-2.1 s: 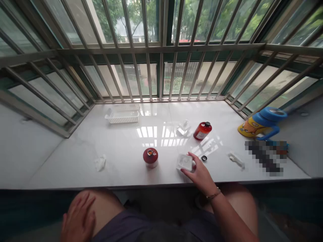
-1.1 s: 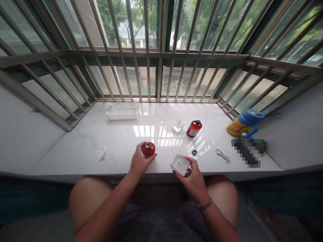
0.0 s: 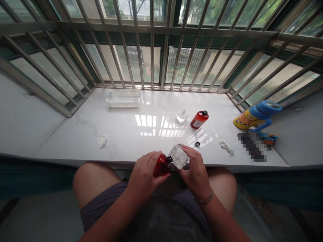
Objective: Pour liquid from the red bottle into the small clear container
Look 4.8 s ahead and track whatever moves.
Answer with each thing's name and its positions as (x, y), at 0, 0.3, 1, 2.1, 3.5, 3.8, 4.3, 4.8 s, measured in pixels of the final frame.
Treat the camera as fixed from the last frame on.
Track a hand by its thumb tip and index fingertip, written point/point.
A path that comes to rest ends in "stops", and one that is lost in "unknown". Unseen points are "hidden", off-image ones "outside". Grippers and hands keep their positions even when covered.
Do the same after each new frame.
right hand: (180, 161)/(182, 148) (182, 161)/(183, 148) (186, 161)/(182, 148) (186, 161)/(180, 148) (189, 160)/(181, 148) stops

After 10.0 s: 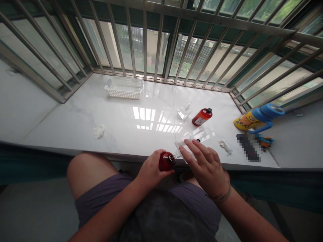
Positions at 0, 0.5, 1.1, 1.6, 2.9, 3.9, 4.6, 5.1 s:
small clear square container: (185, 149) (185, 149) (185, 149) (186, 149) (187, 149) (189, 147) (191, 145) (194, 144)
right hand: (191, 157)/(180, 149) (191, 158)/(179, 149) (192, 158)/(180, 150) (191, 159)/(180, 151) (194, 160)/(180, 151) (195, 159)/(182, 152) (196, 158)/(180, 154) (197, 157)/(184, 155)

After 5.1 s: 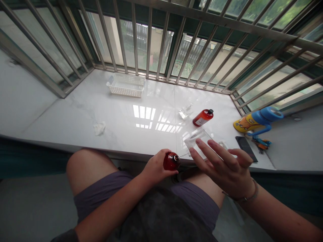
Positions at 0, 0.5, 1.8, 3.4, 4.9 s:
open red bottle: (171, 162) (172, 162) (152, 122) (159, 113) (159, 113)
small clear square container: (197, 144) (200, 144) (194, 134) (187, 125) (187, 125)
crumpled white tissue: (99, 128) (99, 128) (99, 128) (99, 131) (184, 151)
left hand: (178, 174)/(172, 153) (178, 174)/(172, 153) (160, 128)/(151, 114) (102, 133)/(101, 131) (176, 161)/(185, 153)
right hand: (200, 156)/(188, 154) (201, 157)/(189, 156) (190, 137)/(199, 129) (218, 156)/(214, 155) (211, 144)/(206, 148)

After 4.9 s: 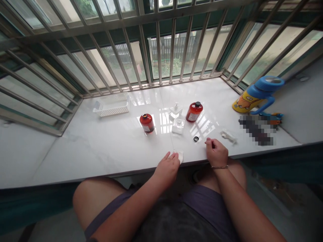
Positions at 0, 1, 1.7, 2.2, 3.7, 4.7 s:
crumpled white tissue: (179, 157) (120, 156) (133, 151) (147, 142) (138, 154) (189, 149)
left hand: (176, 169)/(183, 157) (125, 156)/(123, 154) (131, 153)/(134, 151) (146, 146)/(151, 141) (137, 157)/(141, 155) (188, 156)/(193, 151)

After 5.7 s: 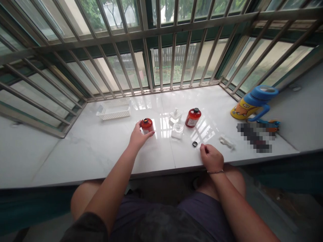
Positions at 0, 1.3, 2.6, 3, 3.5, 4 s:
open red bottle: (147, 127) (124, 123) (113, 120) (110, 130) stops
left hand: (153, 132)/(142, 121) (129, 126)/(118, 119) (117, 120)/(106, 115) (114, 130)/(102, 125) (129, 157)/(132, 155) (127, 147)/(130, 143)

